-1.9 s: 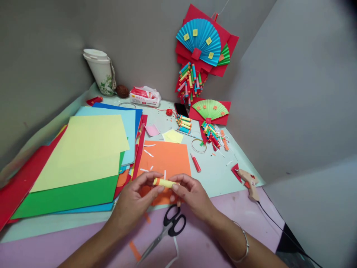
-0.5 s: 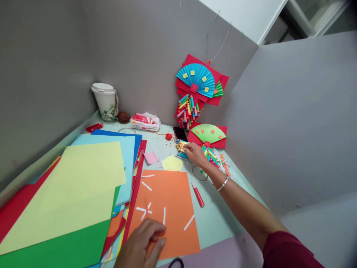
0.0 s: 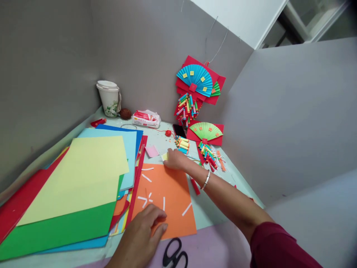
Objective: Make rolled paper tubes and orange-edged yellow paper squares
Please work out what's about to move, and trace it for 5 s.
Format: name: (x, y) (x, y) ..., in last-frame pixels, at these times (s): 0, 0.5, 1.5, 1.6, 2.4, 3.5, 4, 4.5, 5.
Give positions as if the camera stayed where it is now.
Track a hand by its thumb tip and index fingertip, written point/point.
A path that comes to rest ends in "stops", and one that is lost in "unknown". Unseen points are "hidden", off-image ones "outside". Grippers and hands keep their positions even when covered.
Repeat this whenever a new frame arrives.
large orange paper sheet: (166, 197) (166, 197) (166, 197) (166, 197) (161, 191) (172, 201) (175, 204) (178, 202) (206, 184)
small yellow paper square: (166, 156) (165, 158) (164, 156) (164, 156) (168, 158) (177, 155) stops
left hand: (162, 223)/(166, 223) (163, 229)/(168, 218) (162, 235)/(169, 213) (163, 235)/(169, 213) (163, 222)/(168, 220) (170, 234)/(178, 231) (169, 241)/(182, 239) (176, 245)/(184, 238) (176, 244)/(186, 242)
right hand: (164, 161)/(169, 153) (166, 161)/(168, 156) (164, 160)/(166, 155) (164, 160)/(166, 154) (168, 163)/(168, 154) (198, 203)/(200, 197) (202, 206)/(202, 203) (204, 204)/(200, 197) (225, 186)/(223, 179)

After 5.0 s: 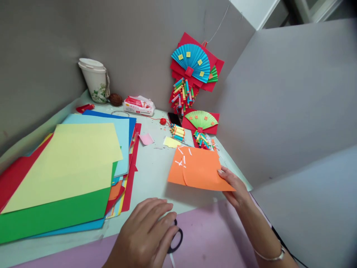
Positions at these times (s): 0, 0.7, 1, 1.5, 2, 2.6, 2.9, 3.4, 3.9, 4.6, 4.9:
large orange paper sheet: (200, 169) (223, 147) (224, 135) (151, 134) (54, 170) stops
small yellow paper square: (171, 141) (171, 141) (171, 141) (171, 141) (171, 141) (167, 140) (166, 141) (168, 138) (155, 183) stops
small yellow paper square: (174, 144) (174, 144) (174, 144) (174, 144) (174, 144) (174, 144) (174, 144) (174, 144) (174, 144) (172, 142) (169, 155)
long thin orange paper strip: (184, 176) (194, 168) stops
left hand: (170, 223)/(180, 220) (170, 219)/(178, 223) (170, 222)/(179, 225) (168, 220)/(170, 227) (165, 218)/(169, 228) (167, 218)/(170, 221) (165, 218)/(168, 220) (163, 217)/(167, 221) (150, 199)/(153, 181) (154, 206)/(157, 188) (155, 206)/(158, 189)
right hand: (218, 171)/(215, 165) (234, 140)/(232, 134) (239, 130)/(237, 125) (171, 126)/(173, 123) (105, 151)/(112, 143) (167, 148)/(168, 145) (169, 150)/(170, 145) (175, 143)/(173, 139) (166, 176)/(161, 167) (172, 146)/(172, 143) (179, 153)/(174, 150)

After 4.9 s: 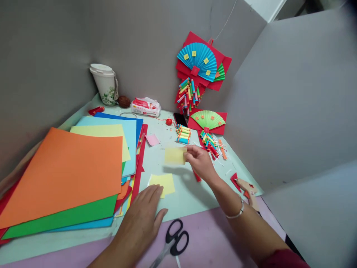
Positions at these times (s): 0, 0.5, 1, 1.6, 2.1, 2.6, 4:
small yellow paper square: (175, 156) (169, 183) (175, 187) (168, 182) (175, 194) (174, 195) (171, 184)
red glue tube with white tip: (197, 176) (197, 176) (197, 176) (197, 176) (187, 178) (172, 194) (182, 180)
left hand: (161, 206)/(164, 189) (159, 188)/(154, 184) (154, 196)/(162, 194) (149, 189)/(155, 185) (166, 206)/(168, 206) (165, 205)/(163, 208) (154, 184)/(152, 188)
right hand: (185, 154)/(180, 151) (173, 183)/(175, 182) (183, 183)/(178, 181) (183, 180)/(179, 175) (186, 181)/(182, 177) (173, 198)/(169, 197) (199, 170)/(197, 169)

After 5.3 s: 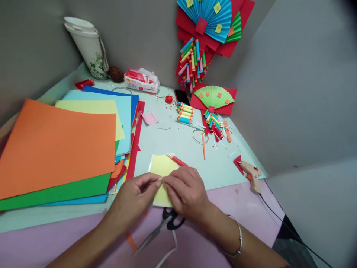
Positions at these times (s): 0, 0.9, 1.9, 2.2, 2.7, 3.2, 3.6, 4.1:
small yellow paper square: (162, 194) (158, 192) (152, 183) (152, 185) (155, 185) (154, 184) (155, 180) (155, 177)
left hand: (163, 181)/(164, 184) (160, 181)/(159, 181) (151, 173)/(153, 173) (151, 176)/(155, 175) (152, 175)/(156, 174) (152, 175)/(155, 174) (149, 172)/(151, 171) (144, 167)/(145, 169)
right hand: (169, 184)/(164, 183) (165, 182)/(160, 182) (155, 171)/(153, 175) (155, 172)/(153, 178) (156, 171)/(152, 175) (157, 170)/(152, 174) (163, 167)/(158, 169) (197, 135)/(195, 138)

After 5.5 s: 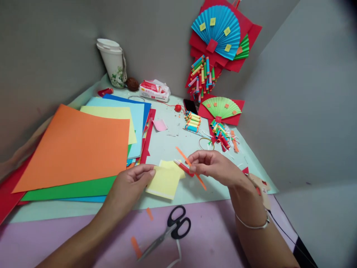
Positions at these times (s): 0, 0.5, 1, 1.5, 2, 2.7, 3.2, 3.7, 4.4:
long thin orange paper strip: (191, 167) (165, 174) stops
right hand: (191, 169)/(189, 167) (174, 178)/(175, 184) (175, 176)/(176, 183) stops

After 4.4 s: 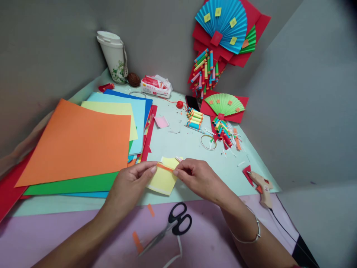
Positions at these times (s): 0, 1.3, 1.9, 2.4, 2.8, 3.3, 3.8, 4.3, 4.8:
long thin orange paper strip: (166, 168) (162, 169) (162, 169) stops
left hand: (159, 166)/(160, 165) (155, 166)/(156, 165) (154, 166)/(155, 167) (154, 167)/(154, 168) (152, 167)/(153, 171) (153, 167)/(155, 170) (152, 167)/(154, 168) (150, 167)/(152, 169) (150, 165)/(151, 168)
right hand: (177, 172)/(176, 179) (172, 175)/(178, 185) (173, 173)/(179, 182) (172, 173)/(176, 182) (171, 173)/(175, 183) (171, 174)/(176, 183) (170, 173)/(175, 182) (171, 172)/(176, 178) (173, 174)/(177, 174)

